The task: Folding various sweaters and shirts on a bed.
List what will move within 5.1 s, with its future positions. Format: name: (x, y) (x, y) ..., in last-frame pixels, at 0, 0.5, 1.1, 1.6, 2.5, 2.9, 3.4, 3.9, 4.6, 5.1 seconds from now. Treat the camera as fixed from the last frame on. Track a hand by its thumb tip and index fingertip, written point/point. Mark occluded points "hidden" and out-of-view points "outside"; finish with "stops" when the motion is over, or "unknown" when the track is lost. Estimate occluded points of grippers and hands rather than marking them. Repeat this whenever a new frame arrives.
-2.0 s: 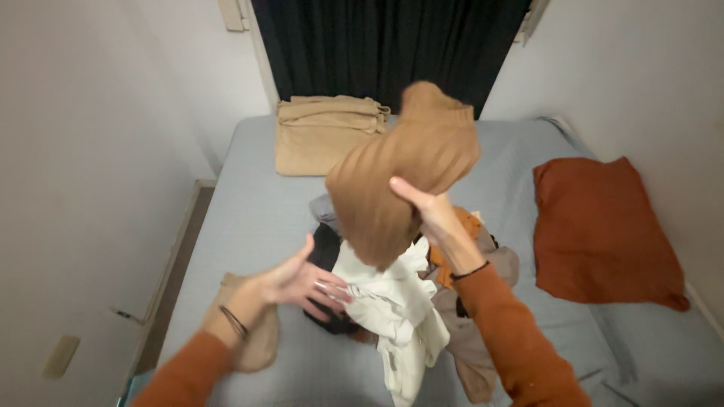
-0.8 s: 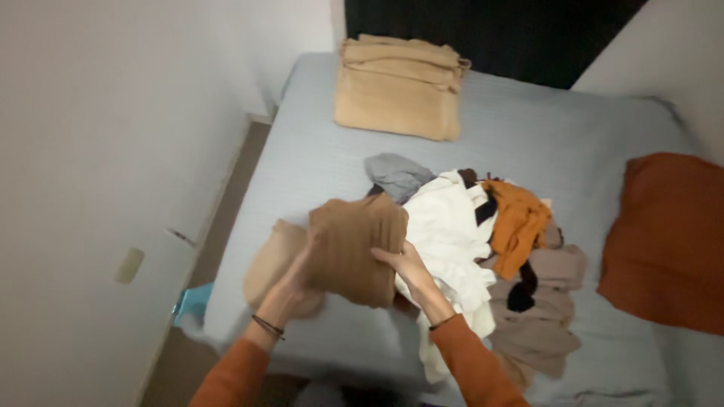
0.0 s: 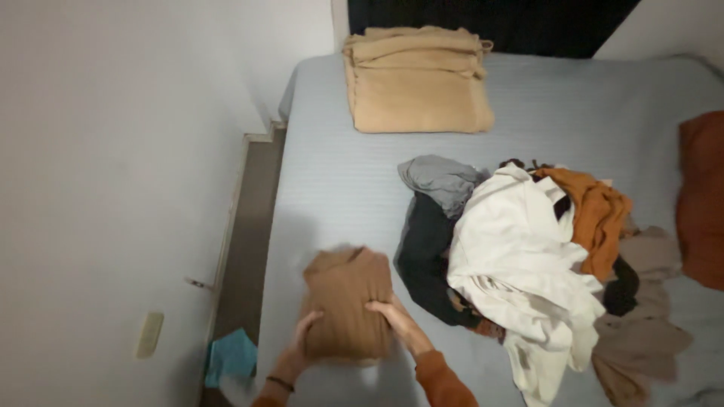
brown ribbed sweater: (347, 305) (348, 301) (347, 301) (343, 301) (345, 296) stops
orange long-sleeved top: (595, 217) (595, 217) (595, 217) (595, 217) (595, 217) (595, 217) (595, 217) (597, 214) (678, 167) (709, 129)
white garment: (515, 249) (515, 249) (515, 249) (515, 249) (515, 249) (500, 249) (521, 99) (499, 135) (518, 229) (518, 229)
left hand: (331, 330)/(330, 313) (330, 312)/(311, 299) (347, 320)/(333, 294) (329, 309)/(320, 301) (337, 276)/(316, 268) (451, 274)/(410, 265) (481, 74)/(482, 70) (487, 143)/(474, 141) outside outside
right hand: (368, 305)/(367, 287) (368, 311)/(383, 300) (351, 315)/(364, 292) (367, 306)/(376, 304) (440, 323)/(438, 325) (512, 325)/(499, 330) (535, 340)/(528, 340) (566, 270)/(565, 268) (603, 246)/(610, 229) outside

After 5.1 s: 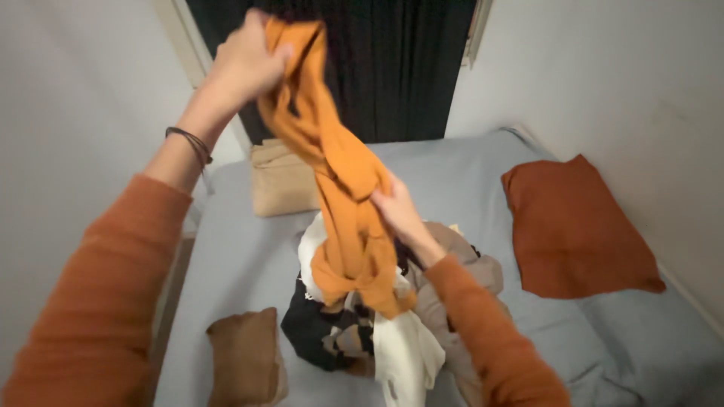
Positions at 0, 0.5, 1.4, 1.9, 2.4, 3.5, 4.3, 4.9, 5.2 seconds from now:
orange long-sleeved top: (345, 187) (367, 221) (331, 214) (305, 239) (360, 227) (331, 194) (334, 219) (330, 178) (330, 183)
left hand: (296, 45)/(289, 26) (321, 121)/(329, 115) (211, 153)/(198, 122) (271, 129)/(277, 132) (335, 229)/(332, 199) (222, 168)/(212, 152) (206, 168)/(199, 156) (185, 139)/(198, 131) (200, 130)/(201, 117)
right hand: (364, 184)/(360, 165) (359, 148)/(367, 136) (415, 134)/(413, 132) (345, 179)/(327, 144) (334, 134)/(344, 119) (436, 115)/(432, 103) (433, 148)/(430, 132) (448, 108)/(450, 106) (446, 103)/(452, 100)

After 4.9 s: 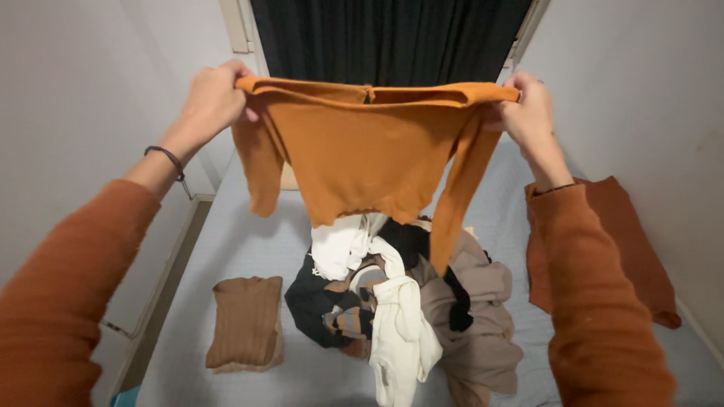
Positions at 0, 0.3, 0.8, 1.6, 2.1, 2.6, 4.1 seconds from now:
orange long-sleeved top: (368, 153) (367, 157) (384, 142) (398, 198) (346, 236) (356, 225) (296, 296)
left hand: (238, 90)/(251, 85) (254, 84)/(257, 71) (311, 60)/(331, 65) (381, 113)/(401, 124) (312, 134)/(340, 144) (349, 215)/(359, 200) (294, 301)/(299, 291)
right hand: (500, 98)/(503, 96) (499, 92)/(506, 90) (511, 69)/(502, 66) (434, 115)/(413, 113) (368, 183)/(353, 175) (390, 189)/(375, 197) (336, 277)/(321, 289)

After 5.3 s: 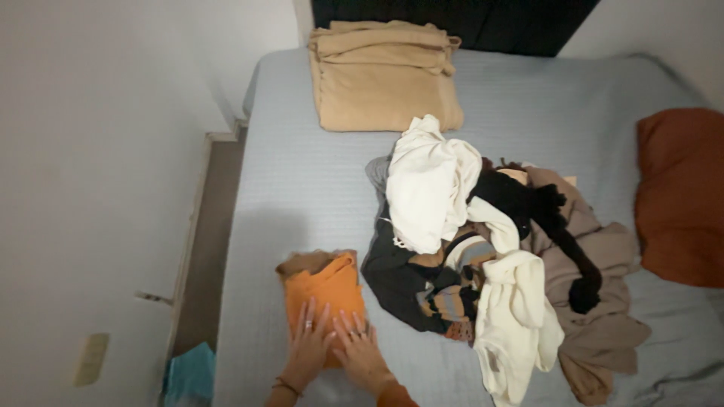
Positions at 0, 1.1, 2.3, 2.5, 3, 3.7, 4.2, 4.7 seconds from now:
orange long-sleeved top: (325, 303) (319, 333) stops
tan, black and gray striped sweater: (452, 283) (445, 288) (581, 216) (622, 216) outside (612, 142) (655, 226) (643, 273)
left hand: (335, 334)/(328, 305) (390, 315)/(393, 312) (497, 209)/(483, 176) (504, 147)/(501, 132) outside outside outside (634, 129)/(642, 117)
right hand: (337, 352)/(338, 320) (465, 269)/(463, 263) (584, 139)/(569, 144) (701, 83)/(676, 93) outside outside outside (688, 100)/(707, 44)

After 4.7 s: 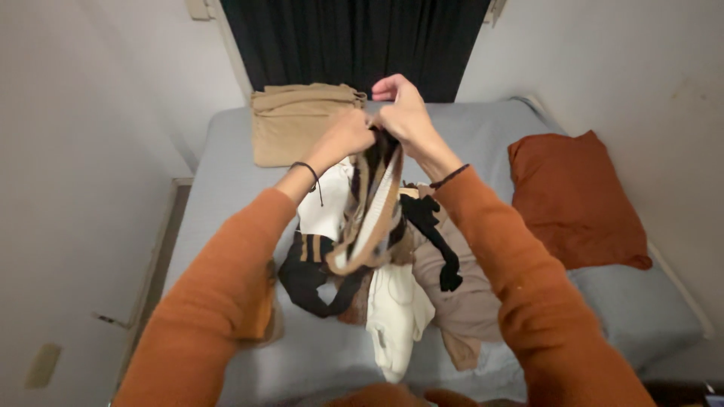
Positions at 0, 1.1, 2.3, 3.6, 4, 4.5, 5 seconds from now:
tan, black and gray striped sweater: (371, 203) (336, 201) (333, 215) (361, 216) (367, 176) (374, 203) (350, 210)
left hand: (373, 134)/(381, 128) (376, 169)/(381, 165) (332, 219)/(340, 215) (364, 171)/(375, 174) (327, 104)/(342, 100) outside (402, 128)/(390, 59)
right hand: (377, 117)/(378, 92) (358, 151)/(362, 141) (366, 135)/(383, 129) (403, 150)/(394, 132) (446, 121)/(438, 113) (436, 164)/(442, 152) (386, 109)/(379, 112)

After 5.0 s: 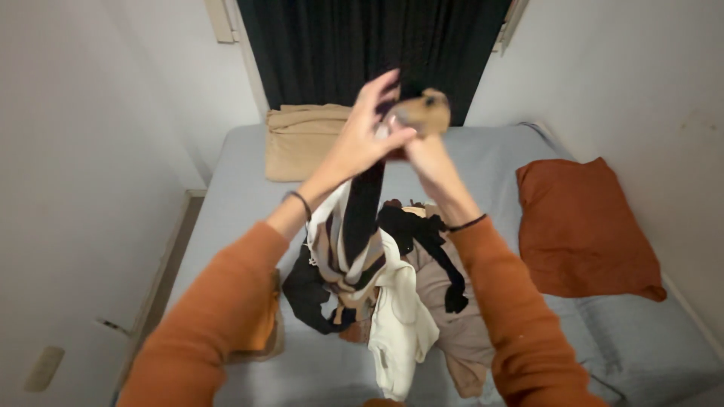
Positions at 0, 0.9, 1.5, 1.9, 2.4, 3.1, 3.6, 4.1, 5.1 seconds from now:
tan, black and gray striped sweater: (360, 215) (372, 211) (353, 221) (369, 203) (399, 239) (370, 247) (353, 250) (351, 247) (337, 233)
left hand: (410, 140)/(401, 77) (358, 152)/(376, 161) (339, 166)/(350, 167) (292, 183)/(287, 183) (403, 193)/(406, 191) (400, 226)/(404, 215) (367, 265)/(373, 248) (397, 234)/(404, 210) (349, 228)/(359, 207)
right hand: (395, 122)/(389, 124) (399, 171)/(397, 164) (396, 164)/(393, 168) (441, 130)/(436, 133) (376, 149)/(372, 153) (372, 175)/(364, 180) (356, 187)/(351, 194) (356, 184)/(353, 193) (386, 195)/(385, 176)

